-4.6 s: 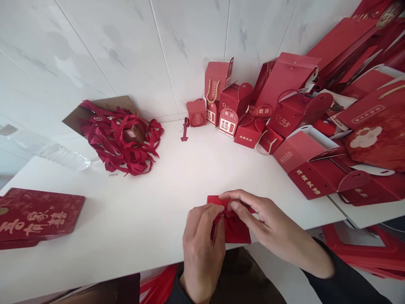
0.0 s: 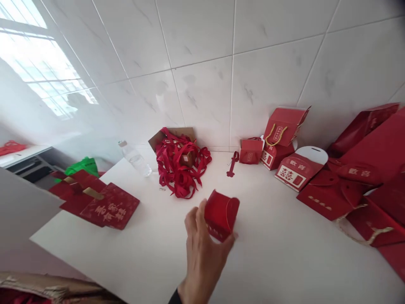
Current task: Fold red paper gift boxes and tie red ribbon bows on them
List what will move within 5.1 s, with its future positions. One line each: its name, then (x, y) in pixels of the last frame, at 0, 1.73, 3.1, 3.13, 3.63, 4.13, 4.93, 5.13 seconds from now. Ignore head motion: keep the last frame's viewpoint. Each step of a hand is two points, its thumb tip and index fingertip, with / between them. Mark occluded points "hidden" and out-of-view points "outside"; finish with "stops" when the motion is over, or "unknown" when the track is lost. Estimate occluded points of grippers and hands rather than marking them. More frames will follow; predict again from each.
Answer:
small red gift box with rounded flaps: (221, 215) (221, 235) outside outside outside stops
red satin ribbon: hidden outside outside outside outside (245, 303) (242, 301) (239, 300)
left hand: (229, 230)/(205, 200) (213, 226)/(210, 196) outside outside (228, 303)/(219, 278) outside/(218, 283) (222, 290)/(225, 290) (231, 298)/outside

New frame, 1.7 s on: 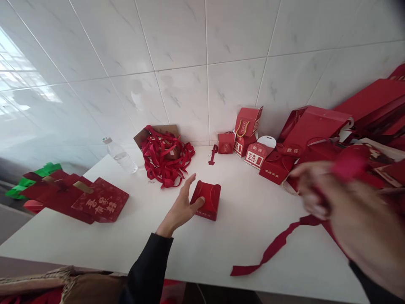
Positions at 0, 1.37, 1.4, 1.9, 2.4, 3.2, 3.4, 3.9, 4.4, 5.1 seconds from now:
small red gift box with rounded flaps: (207, 200) (228, 240) (230, 240) (228, 240) (229, 240) (228, 240) (228, 239) (228, 239) (228, 239) (232, 237)
red satin ribbon: (297, 226) (253, 254) (254, 253) (241, 239) (225, 235) (223, 234) (222, 235) (218, 235) (247, 241) (243, 236)
left hand: (201, 196)/(197, 176) (224, 233)/(231, 237) (223, 231)/(229, 235) (214, 234)/(207, 224) (213, 233)/(206, 227) (209, 227)/(212, 229) (215, 229)/(216, 237) (209, 226)/(212, 235) (178, 236)/(182, 232) (197, 228)/(205, 227)
right hand: (303, 169)/(282, 183) (242, 229)/(242, 234) (243, 226)/(240, 225) (231, 228)/(231, 237) (225, 232)/(226, 242) (224, 228)/(224, 240) (224, 228)/(224, 240) (224, 227)/(226, 238) (252, 230)/(247, 219) (252, 234)/(254, 248)

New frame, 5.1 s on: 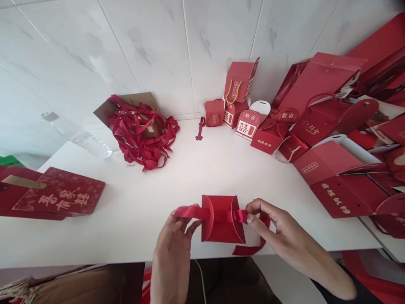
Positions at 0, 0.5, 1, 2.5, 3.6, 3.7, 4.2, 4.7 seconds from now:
small red gift box with rounded flaps: (222, 219) (224, 219) (222, 219) (227, 221) (237, 225) (241, 225) (234, 226) (236, 228)
red satin ribbon: (234, 216) (232, 215) (216, 214) (225, 219) (226, 202) (225, 201) (239, 212) (233, 221)
left hand: (181, 216)/(191, 212) (190, 211)/(199, 205) (168, 207)/(174, 200) (198, 242)/(194, 229) (252, 218)/(252, 225) (240, 210)/(245, 222) (227, 206)/(236, 213) (224, 210)/(229, 210)
right hand: (244, 213)/(245, 224) (242, 215)/(247, 230) (240, 212)/(250, 228) (249, 221)/(254, 229) (233, 198)/(238, 216) (238, 189)/(223, 200) (252, 202)/(250, 214) (234, 207)/(230, 215)

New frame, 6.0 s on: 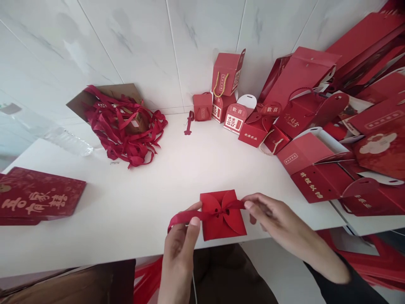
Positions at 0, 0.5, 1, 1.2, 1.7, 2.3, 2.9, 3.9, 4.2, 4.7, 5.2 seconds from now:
small red gift box with rounded flaps: (222, 215) (222, 214) (224, 211) (222, 213) (219, 213) (221, 213) (224, 213) (225, 214) (226, 215) (228, 216) (231, 221)
red satin ribbon: (220, 210) (219, 212) (218, 209) (218, 209) (218, 202) (212, 199) (213, 205) (221, 205) (218, 212) (225, 209) (209, 171)
left hand: (197, 217)/(201, 213) (197, 214)/(200, 216) (190, 214)/(199, 210) (184, 209)/(196, 214) (203, 193)/(206, 178) (202, 201)/(205, 194) (196, 200)/(205, 201) (199, 205)/(210, 203) (189, 206)/(200, 207) (198, 206)/(205, 199) (206, 172)/(203, 152)
right hand: (247, 199)/(243, 203) (232, 216)/(235, 194) (241, 201)/(241, 205) (243, 199)/(242, 205) (231, 211)/(226, 207) (231, 212)/(226, 210) (232, 210)/(229, 213) (233, 198)/(235, 205) (236, 191)/(235, 201) (244, 197)/(243, 201) (234, 192)/(232, 178)

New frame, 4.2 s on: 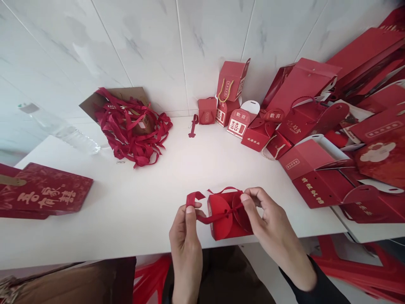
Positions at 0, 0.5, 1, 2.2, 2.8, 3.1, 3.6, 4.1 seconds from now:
small red gift box with rounded flaps: (229, 215) (231, 216) (236, 219) (231, 217) (232, 219) (232, 218) (237, 224) (236, 223)
red satin ribbon: (221, 213) (228, 210) (215, 172) (227, 211) (226, 205) (227, 208) (232, 209) (235, 209)
left hand: (194, 205)/(203, 207) (203, 205)/(209, 200) (212, 173)/(210, 155) (210, 225)/(210, 228) (220, 214)/(228, 194) (221, 210)/(227, 205) (225, 209)/(228, 218) (225, 206)/(225, 210)
right hand: (239, 193)/(238, 202) (247, 199)/(245, 202) (238, 192)/(237, 179) (239, 199)/(238, 205) (235, 209)/(231, 212) (242, 207)/(237, 202) (248, 208)/(251, 215) (250, 218)/(266, 238)

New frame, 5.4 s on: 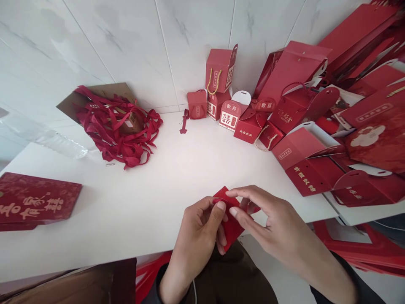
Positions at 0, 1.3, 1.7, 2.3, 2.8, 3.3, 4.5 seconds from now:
red satin ribbon: (227, 202) (230, 208) (234, 205) (229, 204) (219, 211) (218, 202) (225, 205)
left hand: (227, 200)/(228, 220) (220, 199)/(223, 208) (222, 200)/(225, 205) (230, 206)/(226, 202) (231, 214)/(236, 211) (226, 201)/(228, 214) (228, 202)/(237, 206)
right hand: (235, 206)/(226, 199) (253, 201)/(251, 204) (250, 197)/(245, 200) (245, 200)/(239, 195) (236, 215)/(220, 207) (233, 202)/(230, 207) (235, 205)/(233, 208)

